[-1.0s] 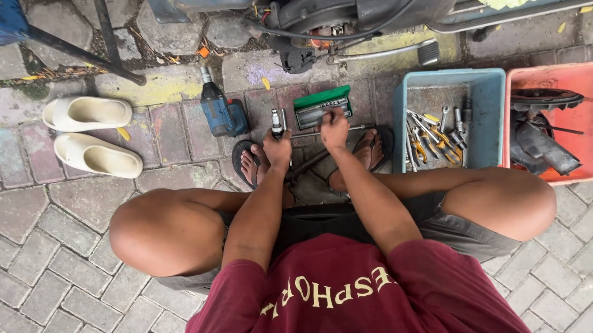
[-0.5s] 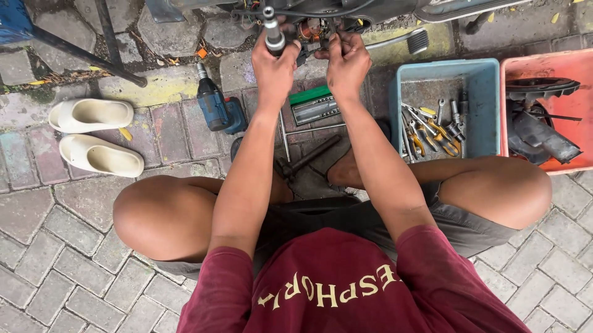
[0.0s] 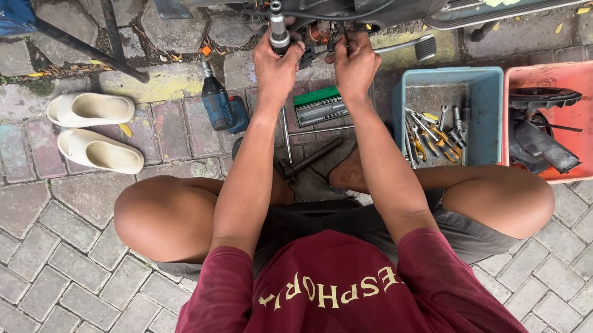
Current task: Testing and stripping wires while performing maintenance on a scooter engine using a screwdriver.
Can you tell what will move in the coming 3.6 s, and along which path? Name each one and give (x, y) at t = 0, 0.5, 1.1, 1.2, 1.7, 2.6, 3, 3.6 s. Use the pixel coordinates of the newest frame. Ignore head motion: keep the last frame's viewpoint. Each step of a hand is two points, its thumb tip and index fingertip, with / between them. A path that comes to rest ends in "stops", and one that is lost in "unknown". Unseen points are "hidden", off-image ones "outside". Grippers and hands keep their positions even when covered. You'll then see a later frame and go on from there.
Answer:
silver manual impact screwdriver: (278, 30) (269, 46) (275, 94) (275, 99) (278, 97) (310, 98) (319, 93) (310, 90)
metal screwdriver bit: hidden (328, 44) (308, 47) (309, 44) (307, 44) (310, 42) (310, 41) (305, 41)
left hand: (299, 44)/(298, 23) (293, 48)/(289, 49) (286, 99)/(289, 102) (285, 103)/(289, 106) (288, 100)/(291, 104) (310, 76)/(320, 79) (314, 72)/(323, 80) (328, 69)/(323, 81)
right hand: (344, 35)/(343, 41) (344, 34)/(342, 39) (314, 57)/(311, 60) (315, 53)/(312, 57) (312, 48)/(309, 55) (310, 44)/(311, 47) (309, 43)/(312, 48) (333, 60)/(326, 68)

